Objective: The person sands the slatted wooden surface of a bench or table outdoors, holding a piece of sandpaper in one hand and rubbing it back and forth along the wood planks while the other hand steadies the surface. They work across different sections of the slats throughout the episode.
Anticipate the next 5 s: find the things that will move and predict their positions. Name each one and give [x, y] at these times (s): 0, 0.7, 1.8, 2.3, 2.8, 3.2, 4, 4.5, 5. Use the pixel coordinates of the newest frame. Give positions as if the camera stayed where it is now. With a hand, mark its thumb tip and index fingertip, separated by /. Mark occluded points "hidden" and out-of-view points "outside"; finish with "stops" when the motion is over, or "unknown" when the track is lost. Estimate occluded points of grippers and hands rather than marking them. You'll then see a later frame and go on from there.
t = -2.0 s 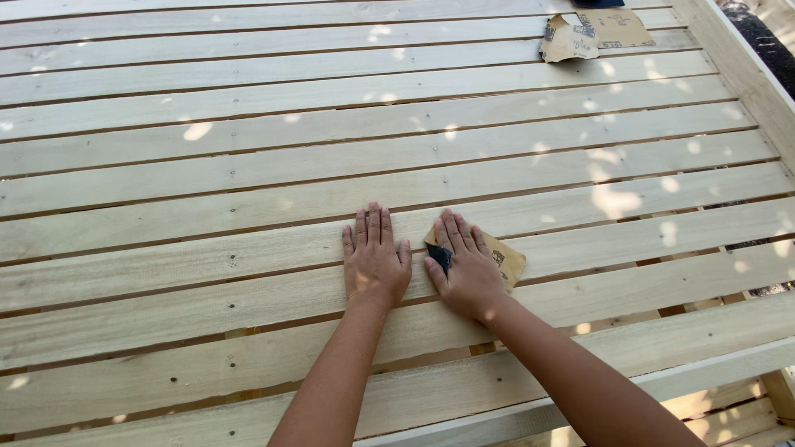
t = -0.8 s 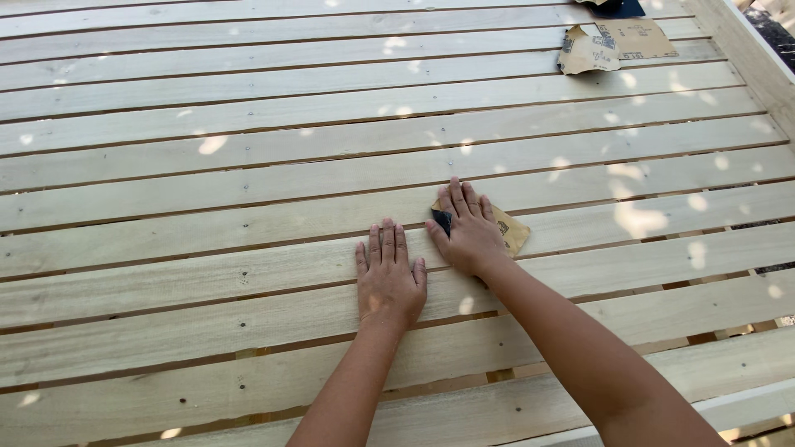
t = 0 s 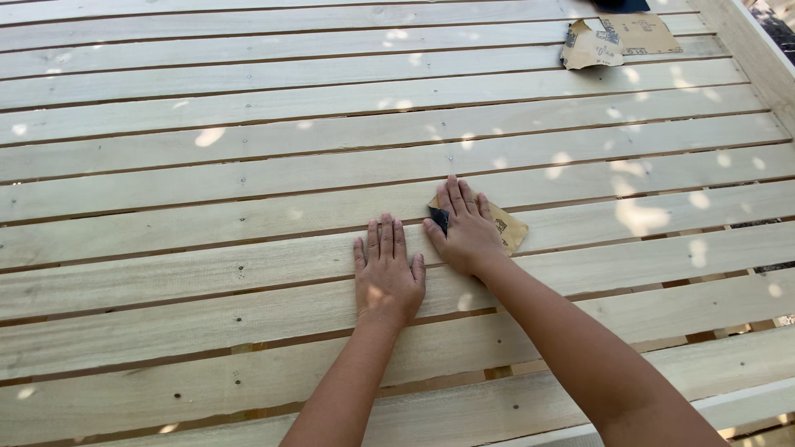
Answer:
folded tan sandpaper with black corner: [496, 225] [517, 270] [492, 243] [490, 225] [522, 340] [492, 208] [489, 222] [487, 248] [505, 348]
left hand: [418, 255]/[395, 220] [418, 254]/[394, 219] [417, 255]/[395, 220] [414, 257]/[396, 220] [412, 257]/[394, 221] [412, 257]/[394, 222] [412, 259]/[394, 222] [410, 255]/[393, 222] [355, 273]/[337, 238]
right hand: [427, 218]/[445, 180] [442, 273]/[456, 227] [419, 237]/[439, 196] [422, 224]/[440, 185] [444, 356]/[452, 298] [427, 194]/[449, 160] [419, 206]/[444, 169] [414, 242]/[428, 201] [423, 363]/[435, 304]

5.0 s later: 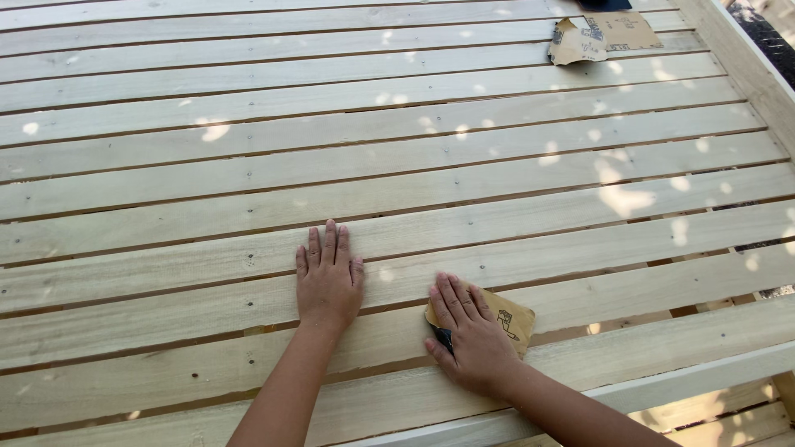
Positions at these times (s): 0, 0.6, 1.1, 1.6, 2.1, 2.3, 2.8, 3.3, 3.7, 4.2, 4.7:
folded tan sandpaper with black corner: [501, 320] [476, 260] [462, 212] [489, 316] [476, 252] [493, 319] [462, 221] [473, 243] [474, 265] [460, 196] [479, 303]
right hand: [425, 337]/[435, 282] [407, 266]/[424, 222] [394, 206]/[416, 171] [415, 332]/[427, 278] [408, 251]/[426, 211] [418, 333]/[430, 280] [394, 216]/[414, 178] [400, 245]/[419, 202] [403, 271]/[420, 226] [392, 191]/[415, 156] [406, 319]/[417, 266]

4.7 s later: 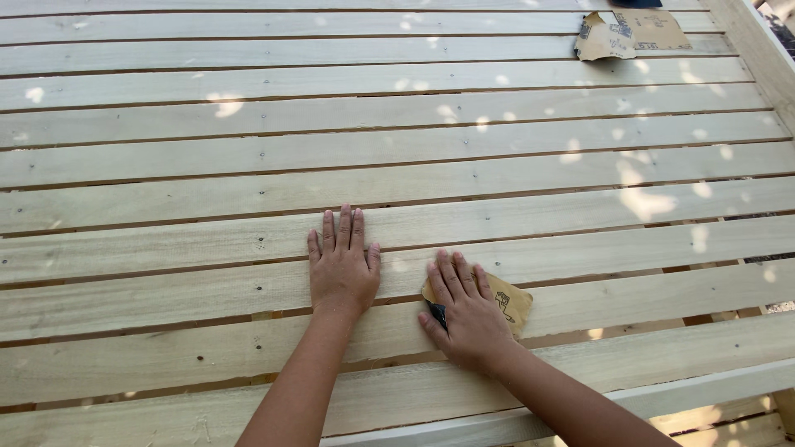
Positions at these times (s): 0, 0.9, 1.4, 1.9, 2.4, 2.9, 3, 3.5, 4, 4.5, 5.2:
folded tan sandpaper with black corner: [497, 300] [498, 252] [542, 252] [492, 249] [494, 265] [492, 256] [494, 284] [487, 275] [483, 262] [485, 251] [488, 282]
right hand: [421, 312]/[434, 260] [431, 258]/[442, 219] [485, 230]/[503, 189] [416, 263]/[435, 219] [422, 258]/[448, 215] [421, 236]/[454, 202] [419, 262]/[449, 222] [412, 251]/[449, 214] [411, 237]/[446, 203] [414, 226]/[447, 193] [412, 276]/[439, 232]

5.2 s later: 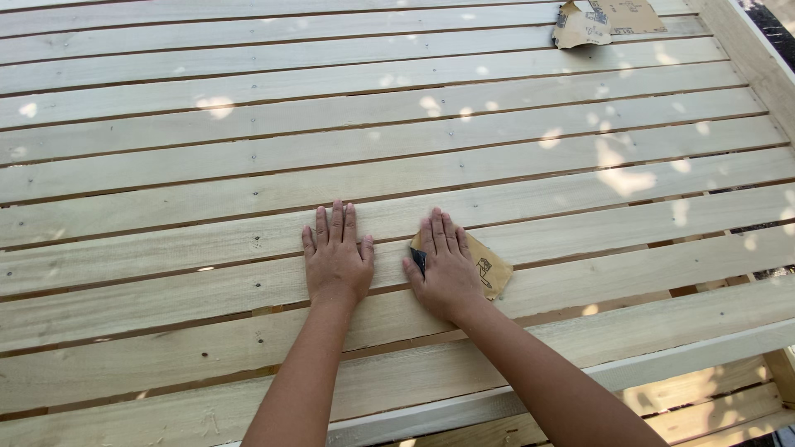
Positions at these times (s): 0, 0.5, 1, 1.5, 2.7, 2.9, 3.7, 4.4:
folded tan sandpaper with black corner: [478, 263] [481, 270] [488, 261] [483, 266] [497, 255] [494, 251] [484, 246] [505, 279]
left hand: [368, 239]/[348, 206] [367, 237]/[346, 204] [367, 238]/[349, 205] [367, 238]/[347, 205] [367, 239]/[347, 206] [367, 238]/[348, 206] [366, 262]/[344, 229] [367, 260]/[345, 226]
right hand: [405, 263]/[429, 219] [417, 272]/[427, 232] [415, 246]/[420, 212] [410, 244]/[436, 207] [417, 251]/[441, 208] [423, 242]/[450, 207] [416, 251]/[440, 211] [430, 273]/[449, 230]

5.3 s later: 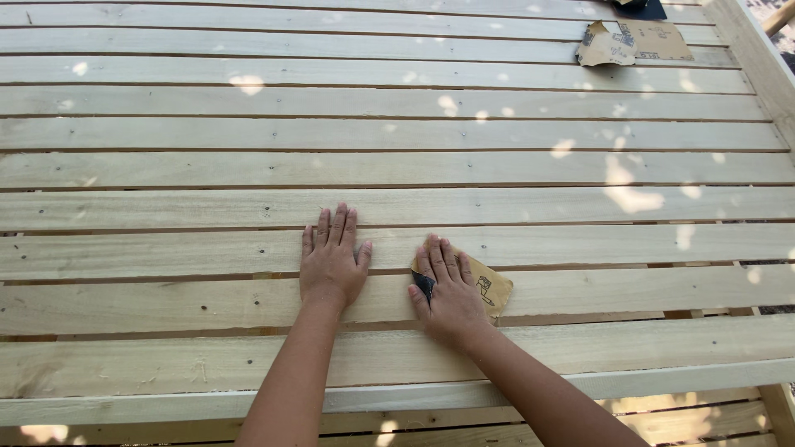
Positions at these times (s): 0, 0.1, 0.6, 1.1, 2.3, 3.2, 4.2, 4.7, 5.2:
folded tan sandpaper with black corner: [479, 283] [494, 267] [453, 247] [443, 242] [451, 280] [453, 286] [461, 275] [480, 272] [499, 270]
right hand: [416, 279]/[429, 240] [430, 246]/[451, 212] [384, 245]/[398, 209] [378, 241]/[403, 206] [380, 268]/[393, 231] [382, 279]/[407, 238] [392, 266]/[417, 226] [412, 262]/[435, 223] [431, 259]/[455, 221]

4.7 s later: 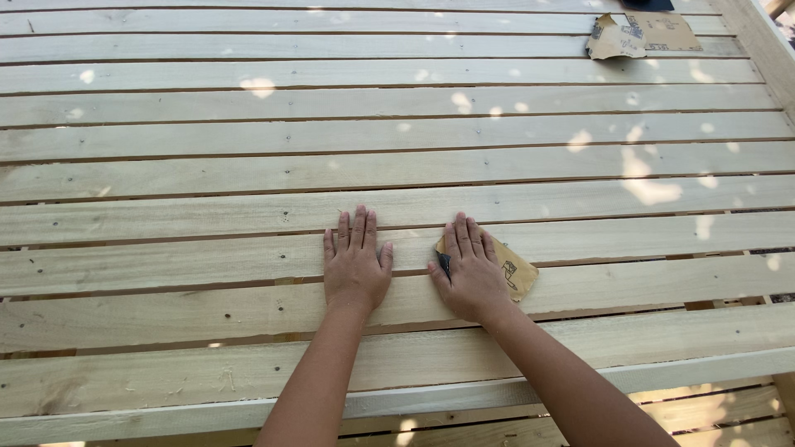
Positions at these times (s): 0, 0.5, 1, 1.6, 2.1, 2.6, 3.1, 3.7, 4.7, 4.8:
folded tan sandpaper with black corner: [503, 268] [521, 265] [519, 261] [498, 239] [500, 252] [497, 263] [471, 250] [441, 229] [429, 228] [428, 228]
left hand: [388, 245]/[370, 212] [388, 245]/[369, 211] [387, 245]/[369, 211] [387, 243]/[367, 209] [387, 245]/[368, 212] [387, 245]/[368, 212] [387, 245]/[368, 213] [309, 243]/[290, 213] stops
right hand: [433, 261]/[455, 220] [452, 257]/[474, 218] [449, 258]/[471, 217] [428, 227]/[453, 191] [429, 242]/[452, 204] [424, 254]/[450, 213] [399, 246]/[422, 207] [373, 217]/[406, 183] [360, 218]/[387, 183] [360, 218]/[388, 183]

